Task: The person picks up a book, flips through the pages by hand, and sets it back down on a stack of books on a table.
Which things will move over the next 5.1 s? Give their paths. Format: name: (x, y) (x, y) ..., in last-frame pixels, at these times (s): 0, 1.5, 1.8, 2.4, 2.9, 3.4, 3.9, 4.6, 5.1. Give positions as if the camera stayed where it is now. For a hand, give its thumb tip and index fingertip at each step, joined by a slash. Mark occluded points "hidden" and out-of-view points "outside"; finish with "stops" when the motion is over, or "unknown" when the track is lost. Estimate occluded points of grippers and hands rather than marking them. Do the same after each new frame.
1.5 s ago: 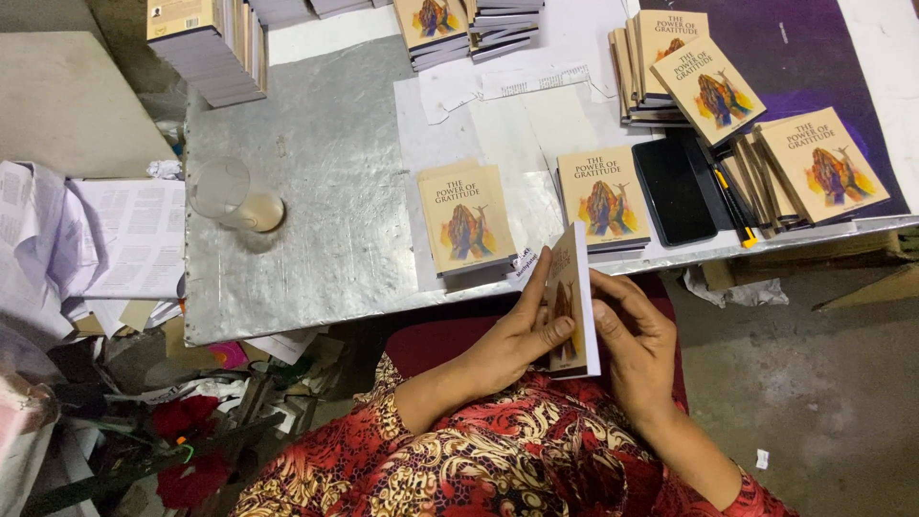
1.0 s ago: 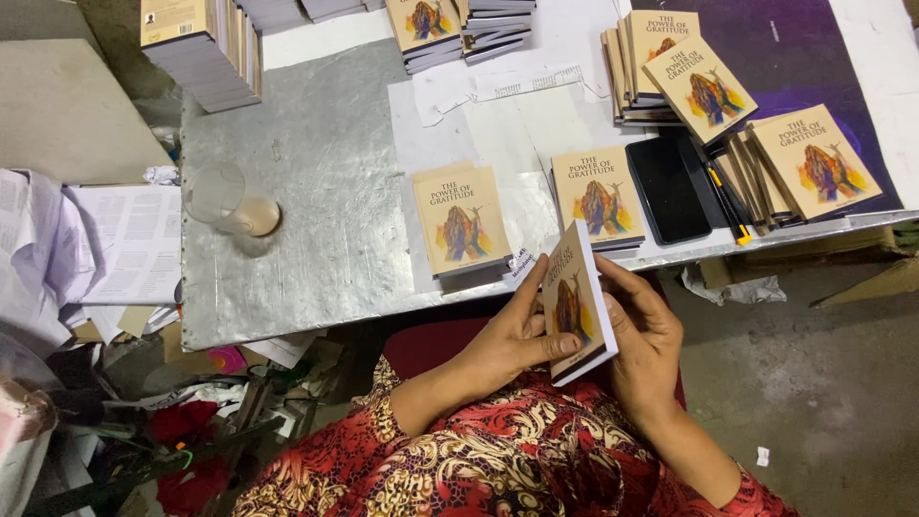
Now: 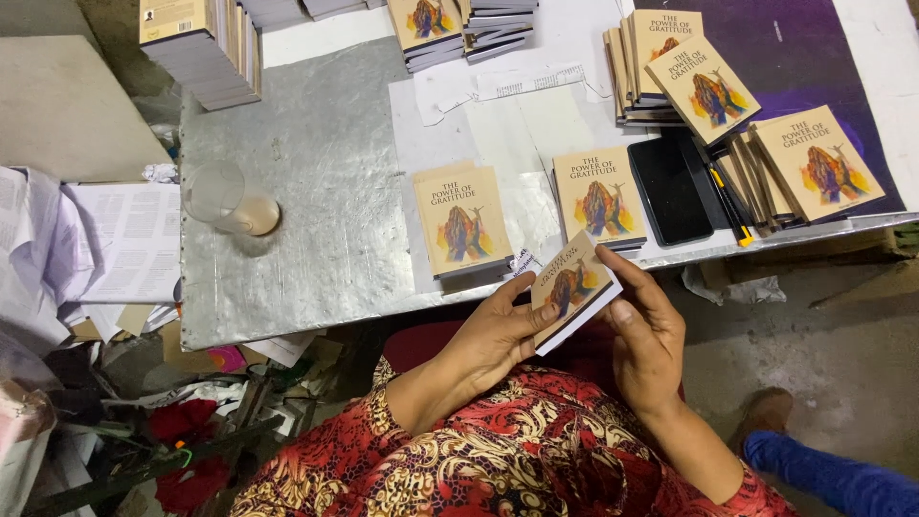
tan Power of Gratitude paperback: (572, 292) (546, 265) (538, 288) (541, 263) (534, 260) stops
left hand: (556, 305)/(530, 282) (571, 300)/(493, 212) (557, 305)/(487, 228) (525, 302)/(486, 210) (509, 309)/(501, 217) (501, 307)/(504, 224) (501, 307)/(507, 229) stops
right hand: (613, 307)/(606, 260) (585, 330)/(609, 276) (566, 332)/(578, 306) (603, 301)/(609, 291) (599, 308)/(593, 312) (592, 309)/(585, 317) (586, 311)/(579, 320) stops

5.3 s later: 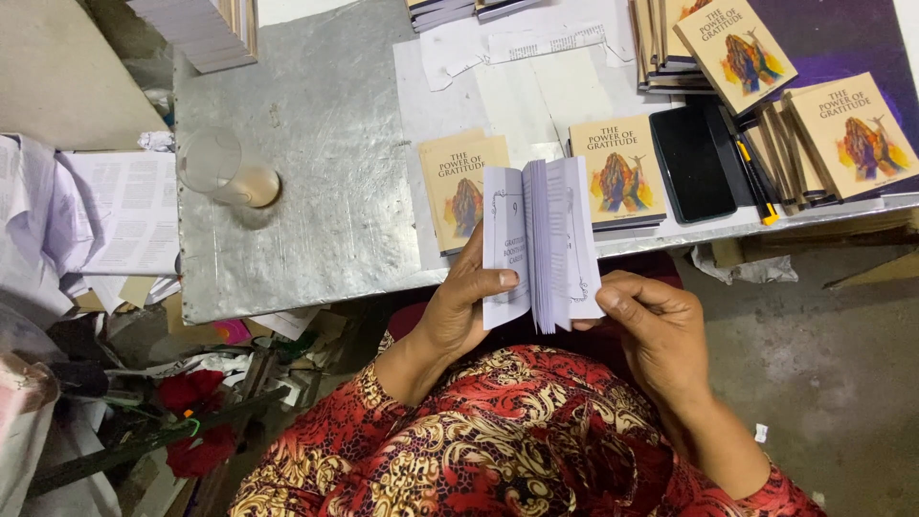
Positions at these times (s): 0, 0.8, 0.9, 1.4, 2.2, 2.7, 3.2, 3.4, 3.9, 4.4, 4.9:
tan Power of Gratitude paperback: (540, 243) (547, 219) (546, 219) (543, 223) (529, 218) (462, 196) (456, 189) stops
tan Power of Gratitude paperback: (617, 169) (617, 169) (617, 169) (617, 169) (617, 169) (617, 177) (608, 178) (607, 177) (591, 214) (552, 247) (548, 267)
left hand: (512, 286)/(519, 206) (513, 253)/(535, 195) (516, 251)/(534, 196) (525, 250)/(540, 199) (536, 236)/(503, 171) (459, 212)/(428, 141) (586, 194)/(573, 161) (581, 194)/(572, 148) (556, 228)/(558, 196) (517, 227)/(530, 195) (496, 218)/(542, 199)
right hand: (596, 292)/(585, 303) (618, 271)/(616, 283) (621, 271)/(620, 283) (618, 272)/(613, 282) (595, 270)/(582, 266) (621, 232)/(642, 201) (617, 245)/(624, 219) (621, 243)/(624, 221) (644, 238)/(654, 225) (589, 283)/(590, 266) (580, 311)/(580, 296)

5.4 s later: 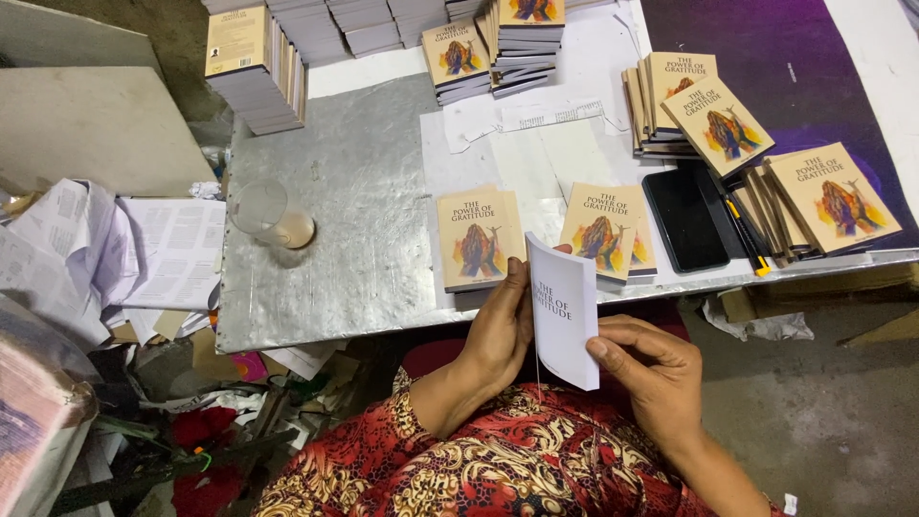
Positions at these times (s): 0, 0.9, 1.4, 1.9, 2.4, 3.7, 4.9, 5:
left hand: (513, 261)/(558, 250) (514, 261)/(559, 251) (514, 262)/(562, 251) (515, 264)/(561, 254) (516, 264)/(561, 254) (518, 266)/(557, 266) (516, 266)/(562, 261) (518, 266)/(557, 270)

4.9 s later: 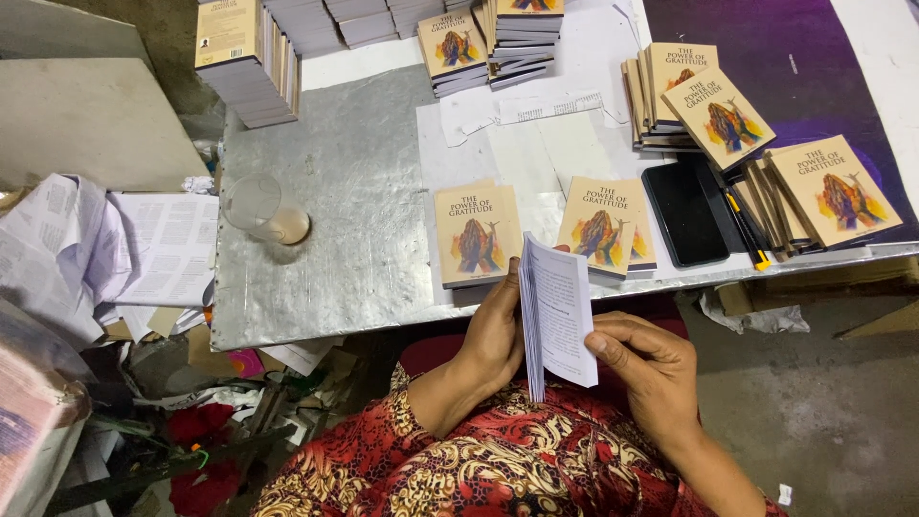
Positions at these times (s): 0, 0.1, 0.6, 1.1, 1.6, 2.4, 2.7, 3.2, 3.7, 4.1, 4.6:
left hand: (514, 262)/(561, 257) (517, 262)/(556, 265) (516, 262)/(559, 269) (518, 266)/(554, 268) (514, 263)/(558, 258) (519, 264)/(558, 275) (522, 266)/(554, 282) (519, 265)/(556, 275) (520, 266)/(558, 280) (519, 269)/(554, 276) (521, 270)/(557, 287)

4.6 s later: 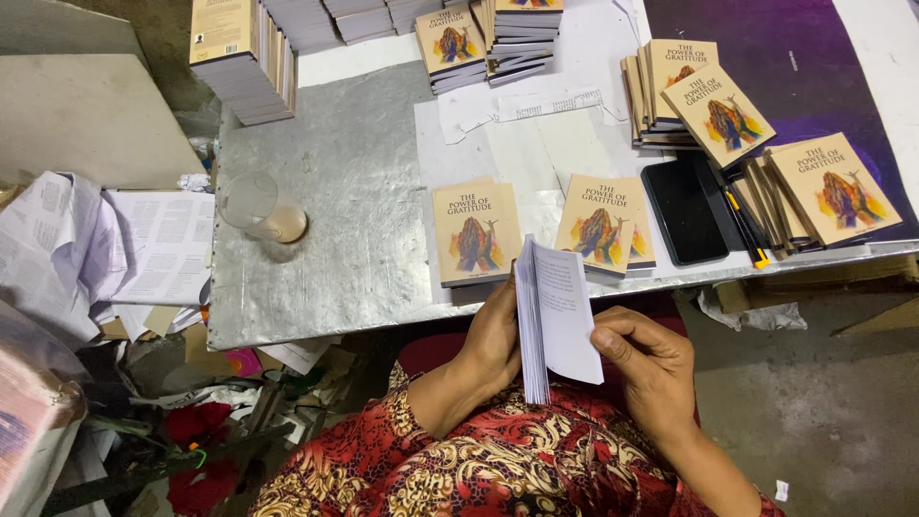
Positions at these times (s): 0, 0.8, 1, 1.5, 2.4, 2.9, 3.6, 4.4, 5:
tan Power of Gratitude paperback: (553, 314) (554, 315) (554, 315) (555, 315) (556, 318) (557, 318) (566, 294) stops
left hand: (519, 268)/(556, 285) (521, 269)/(554, 290) (519, 268)/(555, 275) (522, 268)/(556, 289) (523, 269)/(559, 283) (523, 268)/(560, 282) (546, 286)/(556, 272) stops

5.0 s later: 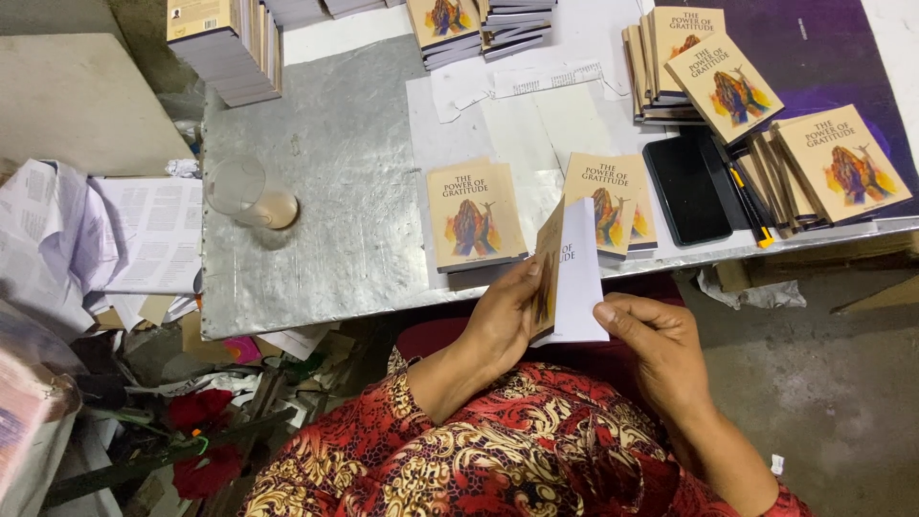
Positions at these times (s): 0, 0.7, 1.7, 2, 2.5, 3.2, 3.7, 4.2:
tan Power of Gratitude paperback: (567, 273) (567, 272) (566, 273) (565, 273) (565, 272) (474, 218) stops
tan Power of Gratitude paperback: (599, 203) (599, 203) (599, 203) (599, 203) (599, 203) (599, 203) (605, 215) (609, 230)
left hand: (539, 270)/(553, 253) (534, 272)/(550, 257) (535, 268)/(553, 254) (534, 267)/(554, 254) (535, 267)/(551, 251) (464, 240)/(410, 184) (571, 245)/(574, 214) (579, 240)/(559, 215)
right hand: (597, 305)/(588, 324) (597, 307)/(586, 327) (597, 313)/(589, 327) (597, 312)/(591, 327) (598, 310)/(592, 327) (599, 285)/(596, 269) (628, 262)/(633, 235) (662, 259)/(656, 242)

